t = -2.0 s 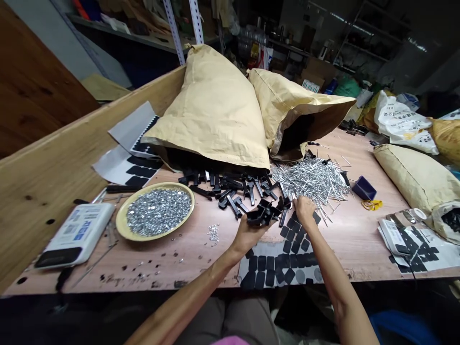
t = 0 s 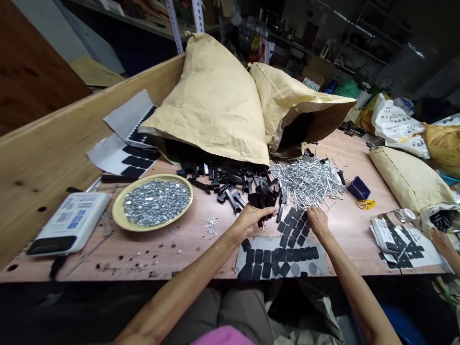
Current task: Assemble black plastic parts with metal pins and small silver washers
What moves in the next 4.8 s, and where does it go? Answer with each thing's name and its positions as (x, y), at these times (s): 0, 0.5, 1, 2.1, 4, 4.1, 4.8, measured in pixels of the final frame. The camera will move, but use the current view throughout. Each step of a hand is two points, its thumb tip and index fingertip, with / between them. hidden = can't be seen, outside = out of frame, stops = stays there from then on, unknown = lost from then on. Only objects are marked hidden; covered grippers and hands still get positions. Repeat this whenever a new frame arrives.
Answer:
bunch of black plastic parts: (263, 199) (274, 204) (273, 202) (280, 194) (262, 201) stops
black plastic part with metal pin: hidden hidden hidden hidden (250, 213) (249, 216) (181, 308)
left hand: (278, 209)/(276, 211) (272, 212)/(272, 207) (273, 212)/(274, 209) (273, 203)/(277, 200) (254, 191)/(258, 195) (250, 191)/(257, 198) (207, 247)/(217, 241)
right hand: (311, 213)/(307, 215) (298, 193)/(287, 193) (279, 196)/(271, 199) (278, 196)/(278, 189) (253, 220)/(249, 220) (252, 224)/(245, 230) (222, 214)/(215, 211)

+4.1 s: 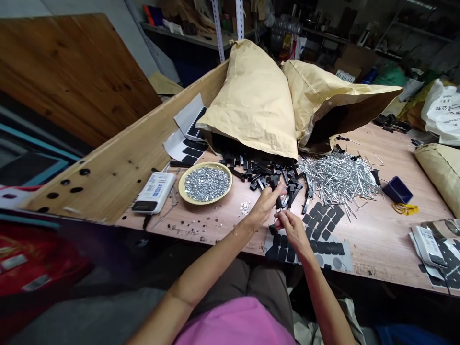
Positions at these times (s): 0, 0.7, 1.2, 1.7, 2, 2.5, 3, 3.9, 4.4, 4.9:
black plastic part with metal pin: (278, 204) (223, 269) (223, 259) (235, 252) hidden hidden hidden hidden hidden hidden
small silver washer: hidden hidden (251, 199) (259, 209) (261, 211) (270, 213) hidden hidden hidden hidden
left hand: (281, 181)/(286, 189) (243, 225)/(249, 223) (244, 214)/(249, 210) (255, 218)/(262, 213) (260, 220)/(265, 214) (265, 223)/(271, 215) (266, 229)/(277, 225) (270, 228)/(276, 224) (271, 227)/(276, 222) (273, 226)/(281, 222)
right hand: (281, 210)/(274, 216) (254, 201)/(248, 198) (251, 200)/(255, 197) (260, 209)/(268, 206) (265, 212)/(270, 209) (274, 216)/(271, 208) (272, 220)/(269, 221) (274, 219)/(272, 221) (278, 218)/(273, 219) (279, 218)/(274, 219)

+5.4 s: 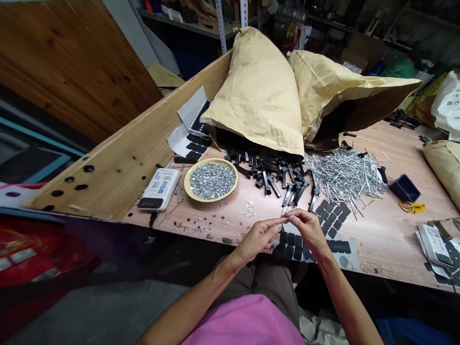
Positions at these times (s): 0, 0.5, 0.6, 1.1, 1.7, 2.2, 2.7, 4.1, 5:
left hand: (284, 225)/(289, 218) (284, 226)/(290, 221) (284, 226)/(291, 222) (285, 226)/(291, 220) (285, 224)/(291, 217) (289, 224)/(294, 216) (291, 223)/(295, 217) (292, 222)/(300, 220) (295, 223)/(299, 221)
right hand: (288, 216)/(285, 217) (289, 218)/(285, 217) (291, 217)/(285, 219) (291, 220)/(286, 218) (289, 216)/(283, 216) (293, 214)/(289, 215) (296, 214)/(291, 215) (303, 214)/(293, 211) (299, 214)/(299, 215)

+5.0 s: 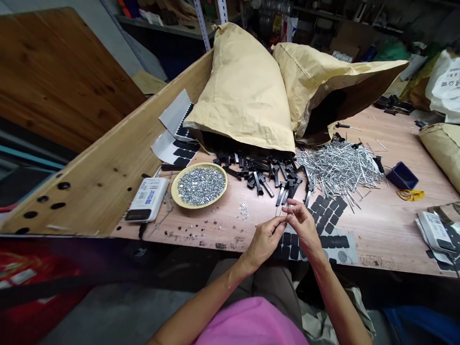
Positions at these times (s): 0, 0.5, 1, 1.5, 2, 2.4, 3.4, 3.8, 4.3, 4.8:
black plastic part with metal pin: hidden (297, 264) (318, 261) (312, 266) (309, 270) (281, 269) (317, 301) hidden hidden hidden
black plastic part with metal pin: hidden hidden hidden (283, 198) (241, 231) (239, 235) (248, 222) (228, 257) (219, 253) (232, 262)
left hand: (286, 222)/(292, 220) (300, 234)/(303, 237) (286, 209)/(293, 210) (309, 213)/(310, 218) (264, 219)/(269, 216) (260, 224)/(266, 221) (254, 224)/(259, 217) (239, 234)/(244, 226) (228, 230)/(234, 221) (246, 230)/(253, 221)
right hand: (290, 213)/(290, 214) (296, 242)/(287, 243) (318, 263)/(310, 268) (311, 273)/(308, 275) (304, 272)/(300, 277) (289, 271)/(281, 279) (320, 291)/(313, 292) (266, 225)/(261, 224) (254, 216)/(250, 218) (252, 215)/(260, 212)

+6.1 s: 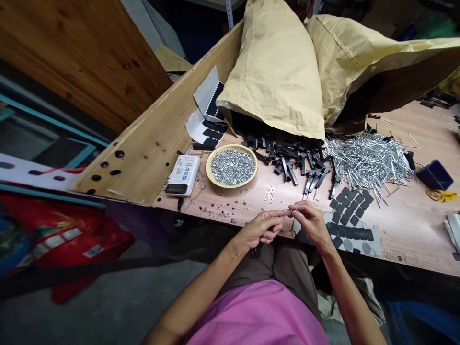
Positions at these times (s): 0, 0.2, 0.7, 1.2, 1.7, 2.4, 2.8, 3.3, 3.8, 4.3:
black plastic part with metal pin: (257, 249) (263, 237) hidden hidden hidden hidden hidden hidden hidden hidden
left hand: (286, 218)/(292, 212) (287, 221)/(293, 216) (293, 221)/(297, 221) (296, 215)/(300, 213) (301, 215)/(305, 213) (300, 215)/(304, 213) (302, 215)/(305, 212) (308, 220)/(308, 219) (311, 220)/(310, 222) (308, 229)/(310, 234)
right hand: (291, 211)/(288, 209) (293, 214)/(288, 214) (294, 215)/(291, 219) (299, 211)/(292, 211) (304, 209)/(297, 209) (306, 211)/(297, 209) (304, 212)/(298, 209) (311, 217)/(303, 216) (312, 219)/(303, 218) (309, 223)/(305, 231)

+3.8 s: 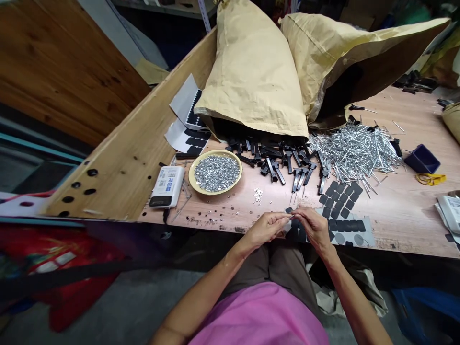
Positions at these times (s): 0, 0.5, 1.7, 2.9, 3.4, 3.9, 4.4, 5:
black plastic part with metal pin: hidden hidden (293, 246) (300, 251) (314, 271) (312, 276) hidden hidden
black plastic part with metal pin: hidden hidden hidden (295, 182) (295, 182) (295, 182) (295, 182) (265, 182)
left hand: (293, 217)/(297, 219) (293, 226)/(298, 231) (305, 221)/(307, 223) (263, 209)/(265, 200) (262, 209)/(263, 199) (264, 209)/(264, 199) (289, 194)/(293, 199) (278, 173)/(281, 172)
right hand: (297, 216)/(288, 216) (295, 220)/(294, 228) (297, 232)/(292, 229) (304, 250)/(300, 261) (296, 250)/(295, 262) (308, 250)/(307, 264) (349, 269)/(345, 267) (280, 201)/(275, 202)

